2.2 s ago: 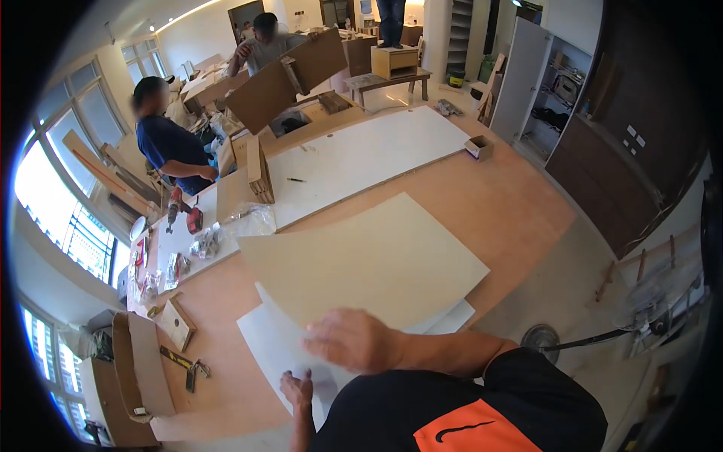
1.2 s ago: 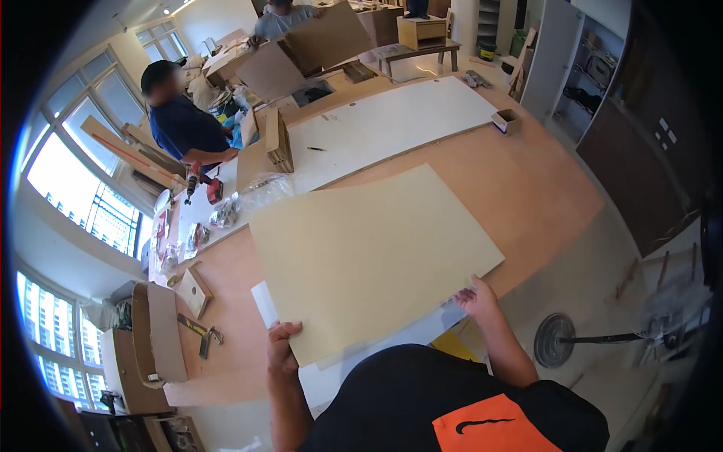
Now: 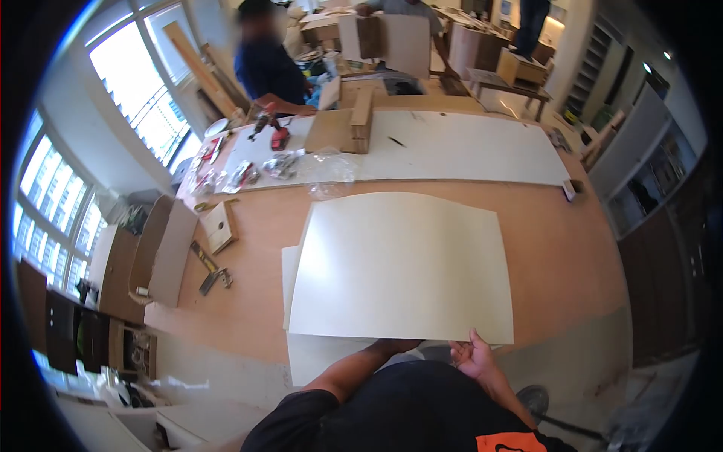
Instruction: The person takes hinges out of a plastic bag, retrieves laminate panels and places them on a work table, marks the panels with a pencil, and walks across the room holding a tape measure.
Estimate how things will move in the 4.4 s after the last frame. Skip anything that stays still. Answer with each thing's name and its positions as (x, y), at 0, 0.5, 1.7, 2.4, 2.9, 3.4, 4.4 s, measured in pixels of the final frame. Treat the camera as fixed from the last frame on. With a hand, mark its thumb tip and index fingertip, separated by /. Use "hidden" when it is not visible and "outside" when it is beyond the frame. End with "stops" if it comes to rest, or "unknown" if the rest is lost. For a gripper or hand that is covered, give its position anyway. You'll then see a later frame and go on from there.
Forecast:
large cream laminate sheet: (401, 267) (396, 267) (395, 267) (395, 263) (400, 266) (393, 268) (389, 291)
left hand: (431, 333)/(434, 320) (419, 343)/(420, 323) (425, 329)/(428, 338) (429, 331)/(431, 340) (422, 335)/(430, 341) (425, 334)/(431, 342) (431, 345)/(446, 352)
right hand: (475, 329)/(459, 329) (461, 336)/(448, 334) (439, 338)/(442, 326) (446, 327)/(455, 316) (447, 327)/(455, 317) (445, 323)/(454, 313) (462, 329)/(471, 322)

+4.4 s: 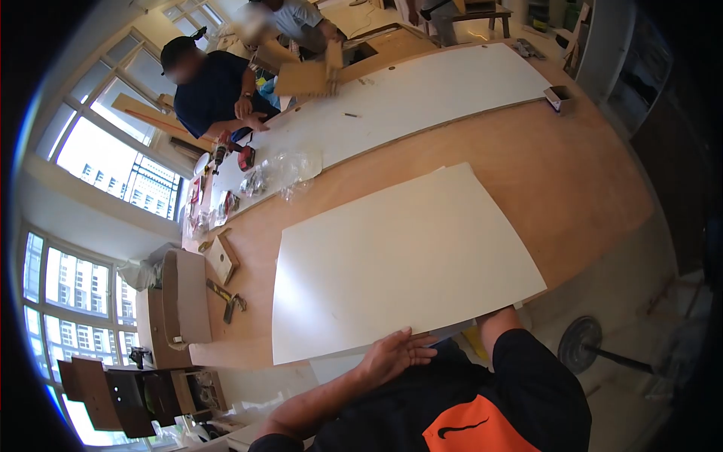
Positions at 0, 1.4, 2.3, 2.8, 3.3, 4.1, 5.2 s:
large cream laminate sheet: (390, 266) (371, 258) (391, 268) (390, 261) stops
small cream laminate sheet: hidden (448, 239) (567, 188) (582, 183) stops
left hand: (407, 328)/(430, 331) (424, 314)/(437, 313) (352, 348)/(359, 352) (346, 327)/(326, 318) stops
right hand: (469, 288)/(479, 278) (459, 267)/(442, 264) (625, 233)/(619, 234) (452, 151)/(469, 121) (366, 138)/(371, 100) (486, 109)/(499, 78) (574, 109)/(579, 90)

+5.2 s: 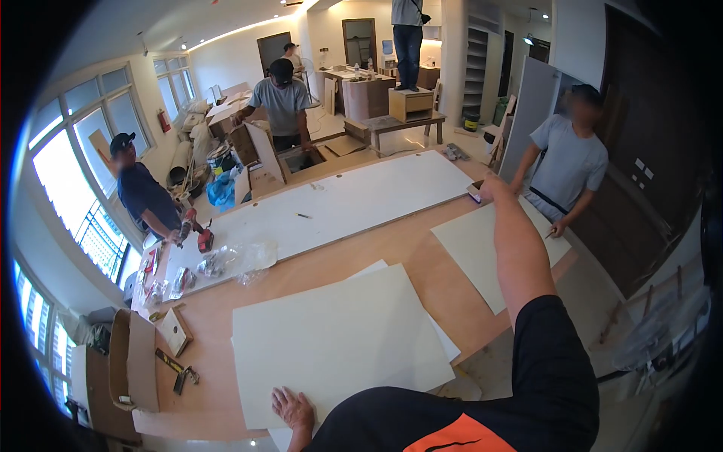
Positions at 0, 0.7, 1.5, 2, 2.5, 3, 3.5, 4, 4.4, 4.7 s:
large cream laminate sheet: (339, 339) (339, 339) (333, 348) (345, 346) (382, 317) (387, 335) (387, 340) (385, 346) (377, 314) (387, 321)
white laminate sheet: (445, 342) (445, 342) (445, 342) (445, 342) (445, 342) (445, 342) (279, 379) (275, 406) (288, 432) (293, 425)
left hand: (301, 396)/(282, 390) (300, 395)/(282, 389) (269, 411)/(252, 417) (270, 421)/(271, 425) (307, 398)/(308, 406) (299, 402)/(291, 410) (275, 426)/(282, 434) (262, 447)/outside outside outside
right hand: (484, 196)/(488, 180) (427, 274)/(438, 255) (418, 332)/(429, 312) (434, 296)/(438, 293) (479, 291)/(494, 273) (463, 354)/(470, 360) (482, 350)/(474, 351) (500, 345)/(484, 341) (487, 309)/(479, 308) (470, 326)/(475, 320)

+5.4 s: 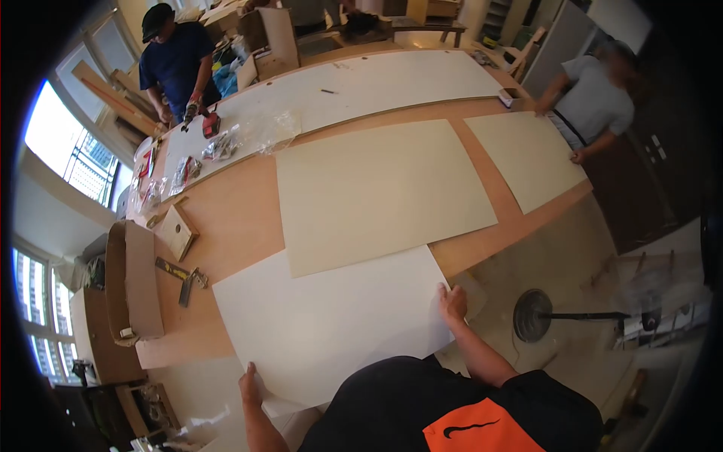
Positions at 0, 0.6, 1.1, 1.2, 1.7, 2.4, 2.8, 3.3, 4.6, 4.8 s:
white laminate sheet: (337, 322) (327, 381) (417, 428) (434, 429) (418, 276) (379, 165) (382, 159) (382, 166) (402, 183) (426, 175)
left hand: (249, 364)/(259, 367) (255, 413)/(262, 420) (277, 445)/(283, 442) (276, 435)/(283, 434) (291, 293)/(291, 302) (299, 219)/(296, 234) (302, 218)/(290, 238) (300, 224)/(295, 244) (309, 278)/(291, 285) (305, 280)/(285, 286)
right hand: (440, 284)/(452, 292) (443, 331)/(454, 341) (482, 349)/(485, 355) (491, 341)/(492, 348) (503, 248)/(507, 265) (480, 179)/(488, 193) (476, 176)/(488, 186) (477, 184)/(488, 195) (479, 218)/(486, 215) (481, 218)/(487, 215)

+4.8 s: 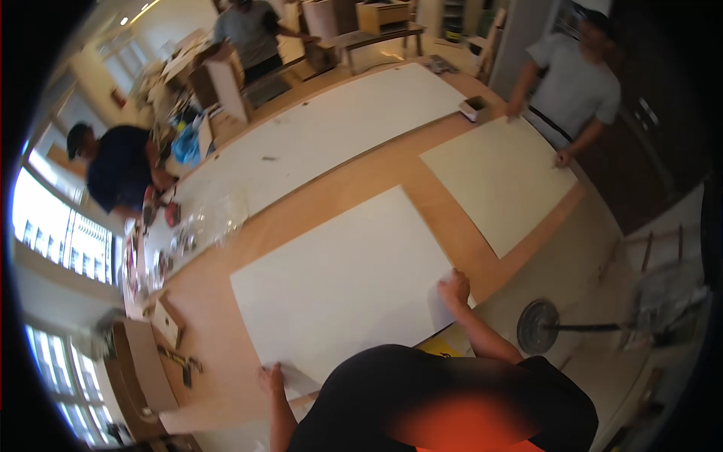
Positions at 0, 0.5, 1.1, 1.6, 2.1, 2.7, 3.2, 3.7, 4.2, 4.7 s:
white laminate sheet: (345, 288) (351, 286) (341, 286) (333, 300) (335, 307) stops
left hand: (277, 365)/(263, 369) (277, 364)/(266, 369) (300, 394)/(271, 383) (299, 401)/(277, 386) stops
right hand: (444, 281)/(452, 275) (445, 280)/(454, 277) (459, 314)/(466, 289) stops

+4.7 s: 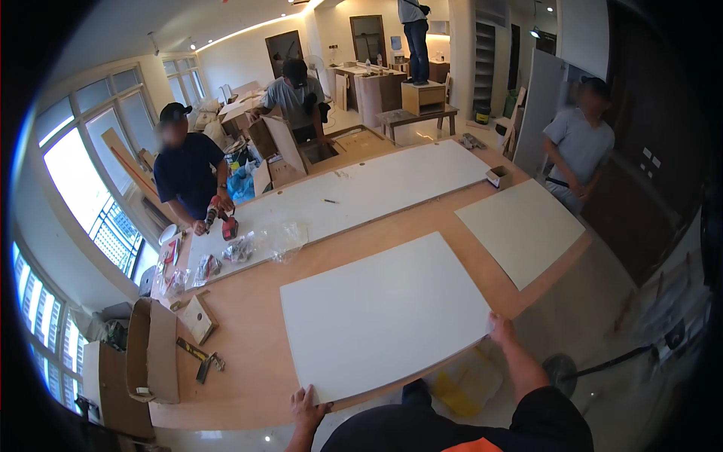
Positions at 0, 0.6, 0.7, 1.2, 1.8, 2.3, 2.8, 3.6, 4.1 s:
white laminate sheet: (382, 316) (380, 315) (380, 316) (386, 316) (380, 321) (375, 321) (376, 319) (377, 317) (386, 336)
left hand: (330, 405)/(310, 388) (329, 406)/(311, 386) (328, 407)/(310, 386) (326, 403)/(312, 382) (305, 393)/(294, 385) (311, 405)/(307, 396) (312, 404)/(306, 400) (313, 402)/(308, 400) (309, 398)/(308, 402)
right hand: (489, 334)/(491, 312) (490, 334)/(491, 313) (490, 332)/(492, 315) (491, 328)/(490, 312) (493, 327)/(490, 309) (491, 333)/(491, 308) (493, 329)/(491, 308) (490, 326)/(492, 311) (497, 332)/(498, 330)

